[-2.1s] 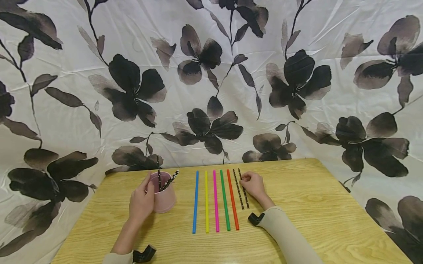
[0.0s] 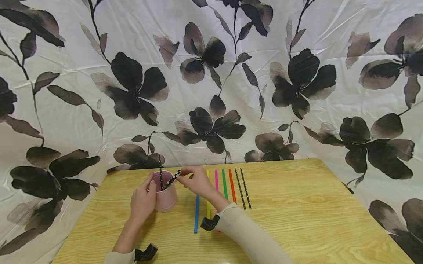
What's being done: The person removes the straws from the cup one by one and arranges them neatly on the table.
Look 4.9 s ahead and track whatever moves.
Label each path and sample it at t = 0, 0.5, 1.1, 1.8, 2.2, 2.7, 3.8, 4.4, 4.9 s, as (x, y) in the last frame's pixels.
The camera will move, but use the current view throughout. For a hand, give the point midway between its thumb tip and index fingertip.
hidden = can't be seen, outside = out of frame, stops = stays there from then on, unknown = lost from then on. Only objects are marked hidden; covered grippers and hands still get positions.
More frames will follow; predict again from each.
black patterned paper straw: (170, 183) (169, 183) (177, 176) (224, 168) (236, 169) (251, 169) (251, 184) stops
right hand: (172, 175) (168, 175) (179, 166) (221, 141) (228, 147) (240, 154) (240, 170) (240, 174) (239, 175)

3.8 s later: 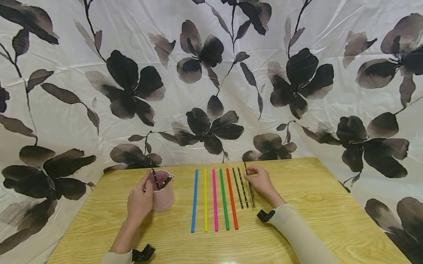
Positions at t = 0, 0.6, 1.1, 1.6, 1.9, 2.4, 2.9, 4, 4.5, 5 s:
right hand: (239, 171) (238, 175) (238, 176) (238, 177) (238, 177) (238, 177) (238, 176) (238, 175) (221, 170) (180, 178)

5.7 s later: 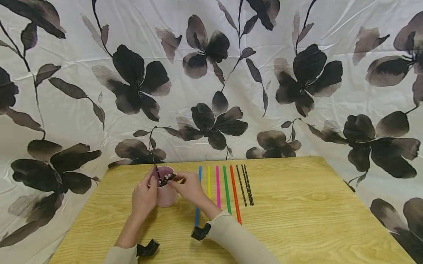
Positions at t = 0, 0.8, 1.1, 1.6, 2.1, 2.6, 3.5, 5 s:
black patterned paper straw: (168, 179) (189, 163) (233, 153) (255, 163) (262, 170) (262, 181) (257, 184) (256, 186)
left hand: (149, 170) (149, 169) (152, 169) (158, 170) (159, 170) (150, 172) stops
right hand: (164, 180) (196, 154) (235, 139) (252, 145) (254, 157) (251, 167) (245, 173) (244, 173)

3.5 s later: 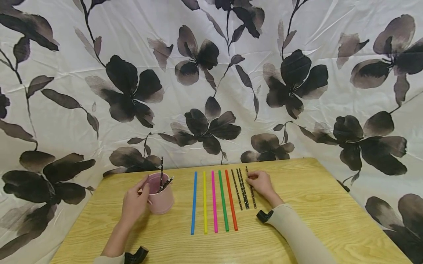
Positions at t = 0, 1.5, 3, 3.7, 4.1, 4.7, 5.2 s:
right hand: (240, 176) (239, 177) (240, 176) (206, 170) (174, 176) (163, 183) (162, 181)

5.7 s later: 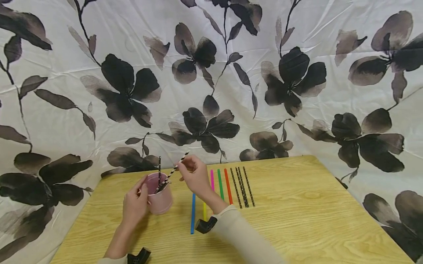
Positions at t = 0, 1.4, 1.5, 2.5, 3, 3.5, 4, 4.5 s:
black and white striped straw: (173, 171) (251, 166) (252, 168) (256, 181) (255, 184) stops
right hand: (174, 163) (242, 155) (243, 157) (246, 170) (245, 174) stops

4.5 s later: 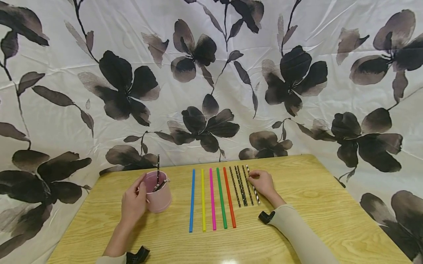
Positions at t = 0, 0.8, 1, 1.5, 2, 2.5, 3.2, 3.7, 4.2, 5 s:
black dotted paper straw: hidden (161, 186) (161, 186) (161, 186) (161, 186) (161, 186) (161, 186) (161, 185) (160, 186) (173, 177)
right hand: (242, 175) (242, 175) (242, 175) (242, 174) (240, 169) (202, 166) (163, 178) (158, 181) (155, 186) (177, 169)

